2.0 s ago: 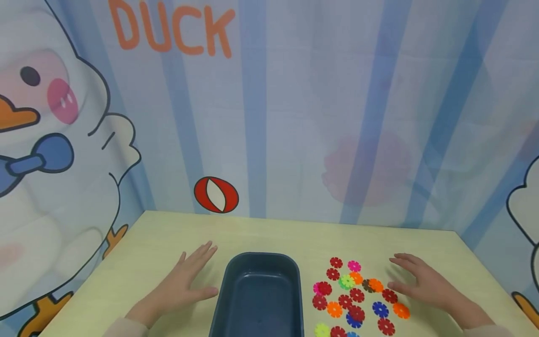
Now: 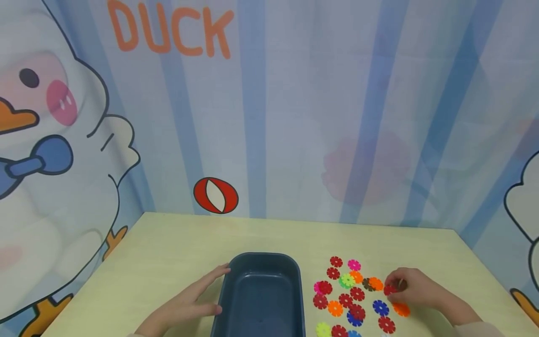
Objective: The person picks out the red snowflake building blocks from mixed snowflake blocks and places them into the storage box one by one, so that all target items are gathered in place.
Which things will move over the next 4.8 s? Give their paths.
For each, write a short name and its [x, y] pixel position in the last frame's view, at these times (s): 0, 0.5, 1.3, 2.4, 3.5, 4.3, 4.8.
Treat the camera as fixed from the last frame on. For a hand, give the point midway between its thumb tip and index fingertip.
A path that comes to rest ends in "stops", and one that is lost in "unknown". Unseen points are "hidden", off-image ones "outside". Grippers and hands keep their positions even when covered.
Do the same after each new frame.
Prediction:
red snowflake block: [391, 290] [390, 291] [383, 276] [271, 297] [243, 334] hidden hidden
right hand: [376, 284] [377, 284] [371, 266] [269, 283] [239, 324] [239, 333] [239, 332]

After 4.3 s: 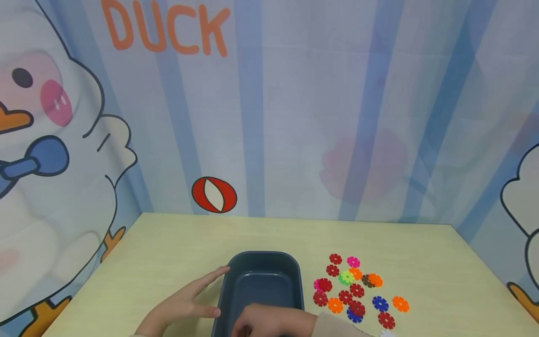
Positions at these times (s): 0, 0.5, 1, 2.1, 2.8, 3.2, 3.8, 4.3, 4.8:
right hand: [239, 332] [240, 331] [243, 316] [342, 275] [368, 297] [370, 304] [371, 308] [371, 307] [369, 301]

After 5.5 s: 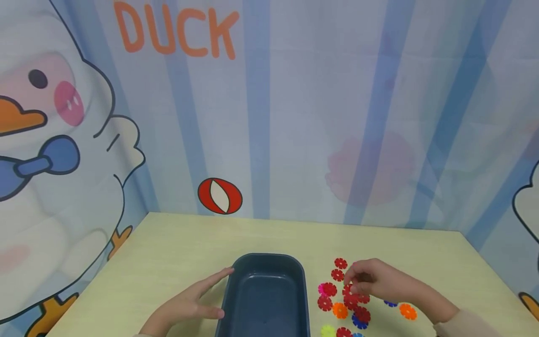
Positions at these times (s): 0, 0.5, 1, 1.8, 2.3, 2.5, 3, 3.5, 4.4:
red snowflake block: [351, 293] [289, 297] [256, 308] [245, 330] stops
right hand: [340, 279] [284, 285] [254, 295] [245, 316] [246, 318] [246, 318] [246, 302] [286, 272] [319, 278]

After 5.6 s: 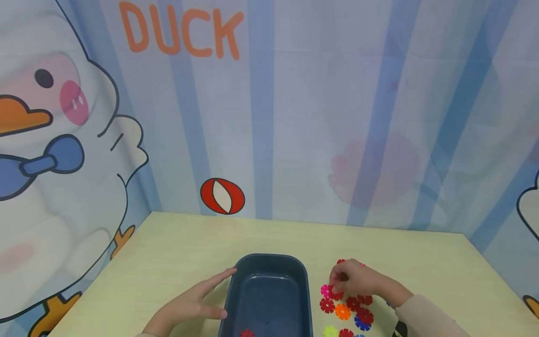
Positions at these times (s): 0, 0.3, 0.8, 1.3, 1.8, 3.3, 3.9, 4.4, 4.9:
red snowflake block: [335, 292] [334, 277] [305, 272] [273, 288] [253, 303] [250, 320] stops
right hand: [326, 280] [324, 266] [300, 262] [269, 276] [251, 289] [252, 288] [293, 267] [314, 276] [318, 291]

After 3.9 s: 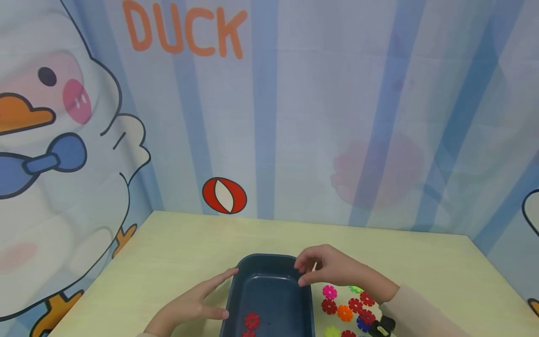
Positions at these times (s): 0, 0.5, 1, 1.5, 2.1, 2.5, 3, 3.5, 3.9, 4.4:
red snowflake block: [329, 306] [329, 306] [329, 305] [328, 304] [329, 304] [331, 304] [330, 283] [298, 280] [271, 285] [257, 295]
right hand: [295, 268] [316, 276] [320, 292] [320, 295] [321, 295] [323, 290] [322, 272] [293, 267] [268, 272] [256, 280]

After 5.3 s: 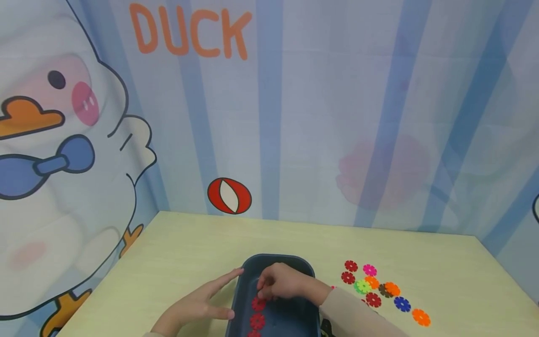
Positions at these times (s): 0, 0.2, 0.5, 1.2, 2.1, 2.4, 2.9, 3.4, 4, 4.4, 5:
red snowflake block: [351, 266] [351, 266] [351, 266] [351, 266] [351, 265] [350, 265] [350, 266] [338, 254] [300, 262] [275, 278] [263, 286]
right hand: [260, 284] [263, 274] [281, 262] [326, 244] [341, 255] [342, 259] [343, 257] [332, 245] [296, 252] [274, 265] [265, 272]

